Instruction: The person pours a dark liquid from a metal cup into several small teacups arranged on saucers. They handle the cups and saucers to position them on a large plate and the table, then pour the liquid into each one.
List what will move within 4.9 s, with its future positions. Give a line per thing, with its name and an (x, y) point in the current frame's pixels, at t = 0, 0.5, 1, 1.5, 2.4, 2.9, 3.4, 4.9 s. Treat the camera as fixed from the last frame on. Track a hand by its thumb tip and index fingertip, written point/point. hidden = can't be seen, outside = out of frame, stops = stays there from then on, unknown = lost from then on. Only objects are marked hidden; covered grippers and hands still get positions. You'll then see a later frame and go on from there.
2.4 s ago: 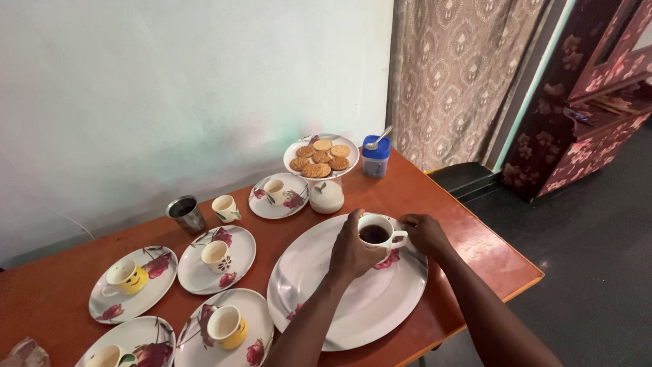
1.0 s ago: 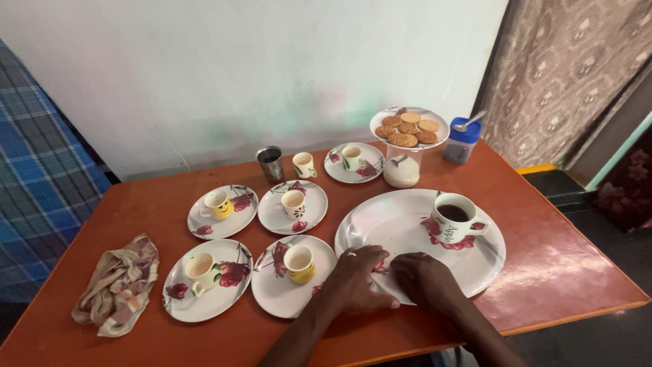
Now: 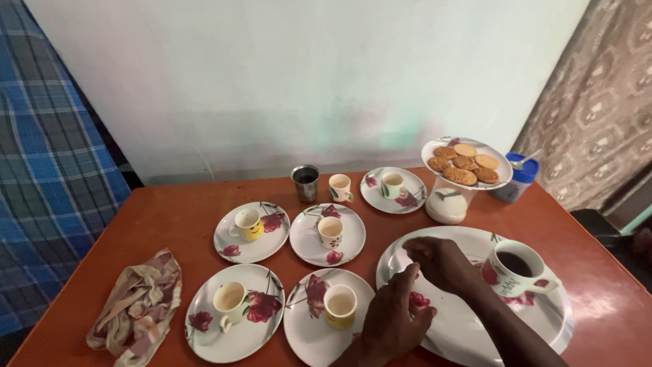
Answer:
large white mug with lettering: (512, 270) (512, 270) (512, 270) (509, 266) (501, 265) (495, 265) (494, 267) (505, 271)
small cream teacup with green leaf print: (392, 186) (392, 186) (392, 186) (392, 186) (392, 186) (389, 183) (390, 182) (410, 182)
clear plastic sugar jar: (449, 201) (449, 201) (449, 201) (449, 201) (449, 201) (449, 201) (449, 201) (499, 210)
floral plate of biscuits: (467, 164) (467, 164) (467, 164) (467, 164) (467, 164) (467, 164) (467, 164) (518, 169)
left hand: (431, 312)/(415, 263) (421, 302)/(399, 257) (430, 308)/(411, 267) (430, 308)/(414, 269) (437, 256)/(418, 226) (393, 204)/(381, 190) (397, 203)/(389, 198) (509, 218)/(496, 190)
right hand: (412, 256)/(406, 247) (395, 245)/(392, 237) (485, 268)/(481, 263) (543, 272)/(548, 265) (529, 270)/(529, 265) (523, 273)/(522, 266) (521, 273)/(522, 268) (535, 273)/(531, 268)

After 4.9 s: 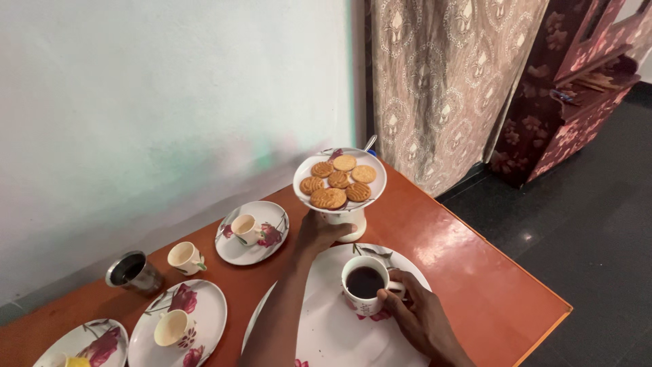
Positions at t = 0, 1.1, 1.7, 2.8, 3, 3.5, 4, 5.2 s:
large white mug with lettering: (366, 286) (355, 287) (353, 289) (355, 290) (356, 289) (354, 290) (355, 295) (370, 296)
small white saucer with rose print: (253, 234) (253, 234) (253, 234) (252, 239) (253, 239) (258, 240) (282, 280) (319, 331)
small cream teacup with green leaf print: (246, 228) (234, 230) (234, 242) (240, 238) (241, 237) (243, 237) (267, 278) (304, 331)
clear plastic sugar jar: (344, 222) (361, 223) stops
floral plate of biscuits: (339, 180) (360, 183) stops
left hand: (354, 228)/(339, 199) (267, 244)/(270, 242) (248, 263)/(249, 264) (237, 267)/(237, 268) (236, 265)/(239, 263) (228, 263)/(234, 260) (236, 293)/(241, 289) (267, 316)/(266, 309)
right hand: (382, 290)/(383, 278) (373, 291)/(377, 279) (371, 292)/(377, 279) (371, 294)/(379, 278) (372, 294)/(379, 280) (371, 293)/(378, 278) (380, 296)/(376, 294) (398, 294)/(393, 298)

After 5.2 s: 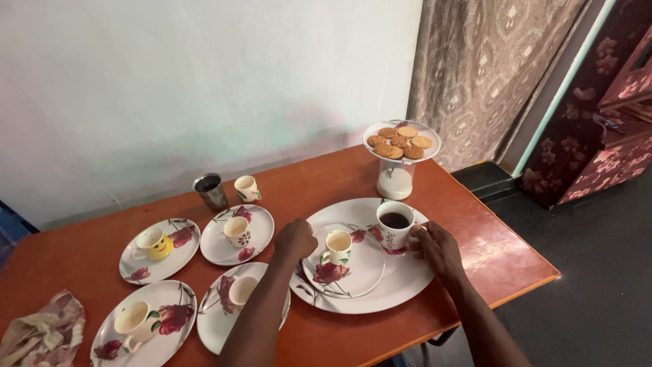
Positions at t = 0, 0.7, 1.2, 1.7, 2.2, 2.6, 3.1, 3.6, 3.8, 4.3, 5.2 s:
large white mug with lettering: (394, 225) (393, 226) (385, 222) (383, 219) (384, 220) (384, 221) (383, 221) (384, 223) (384, 222) (375, 208) (346, 202)
small cream teacup with green leaf print: (338, 247) (336, 243) (340, 236) (339, 235) (340, 234) (342, 233) (340, 233) (339, 234) stops
left hand: (308, 238)/(307, 235) (350, 264)/(322, 229) (351, 250)/(324, 218) (349, 250)/(323, 216) (346, 248)/(322, 214) (348, 249)/(325, 214) (349, 246)/(327, 219) (347, 246)/(328, 220) stops
right hand: (417, 226)/(412, 233) (413, 224)/(411, 234) (406, 222)/(401, 229) (402, 219)/(401, 228) (403, 222)/(401, 229) (403, 223)/(402, 230) (401, 222)/(400, 230) (405, 222)/(401, 234) (405, 222)/(403, 234) (397, 208)/(397, 218) (366, 202)/(362, 201)

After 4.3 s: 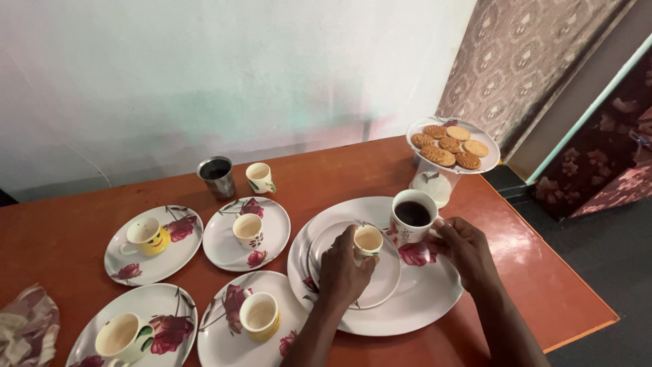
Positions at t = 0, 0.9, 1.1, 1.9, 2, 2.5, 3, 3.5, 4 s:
large white mug with lettering: (413, 217) (380, 207) (381, 208) (377, 217) (375, 217) (387, 215) (388, 217) (387, 217) (394, 212)
right hand: (441, 221)/(436, 232) (406, 212)/(398, 208) (407, 212)/(400, 204) (404, 226)/(404, 207) (403, 226)/(402, 209) (420, 214)/(411, 220) (423, 212)/(414, 220) (420, 210)/(412, 221) (426, 206)/(418, 215)

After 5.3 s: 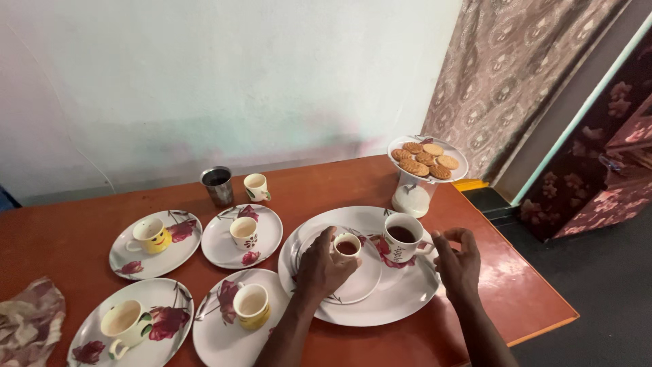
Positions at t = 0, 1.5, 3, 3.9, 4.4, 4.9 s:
small white saucer with rose print: (354, 273) (354, 273) (333, 269) (310, 232) (305, 195) (307, 188)
small cream teacup with green leaf print: (346, 249) (351, 251) (333, 255) (311, 223) (301, 188) (306, 182)
left hand: (359, 262)/(332, 227) (357, 259)/(342, 225) (294, 245)/(291, 239) (275, 213)/(278, 210) (273, 197)/(273, 191) (283, 197)/(282, 190)
right hand: (435, 236)/(440, 239) (369, 291)/(378, 270) (363, 280)/(371, 264) (347, 244)/(352, 226) (339, 195)/(337, 186) (340, 186)/(337, 178)

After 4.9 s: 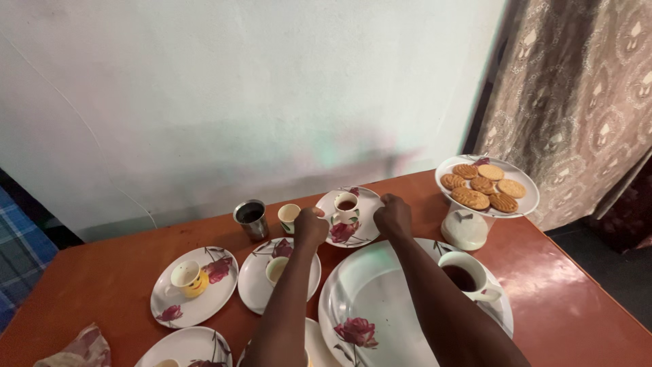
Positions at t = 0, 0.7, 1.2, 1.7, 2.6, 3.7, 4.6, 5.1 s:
small cream teacup with green leaf print: (289, 218) (289, 218) (289, 218) (292, 208) (286, 217) (328, 217) (401, 298) (401, 291)
left hand: (322, 223)/(321, 214) (335, 220)/(333, 210) (340, 216)/(332, 204) (297, 216)/(297, 205) (286, 224)/(282, 217) (329, 228)/(324, 225) (393, 311)/(394, 295) (414, 309)/(387, 269)
right hand: (385, 210)/(381, 200) (383, 213)/(382, 205) (384, 214)/(387, 204) (367, 218)/(362, 200) (311, 228)/(310, 216) (340, 241)/(339, 219) (397, 331)/(410, 287) (418, 327)/(431, 286)

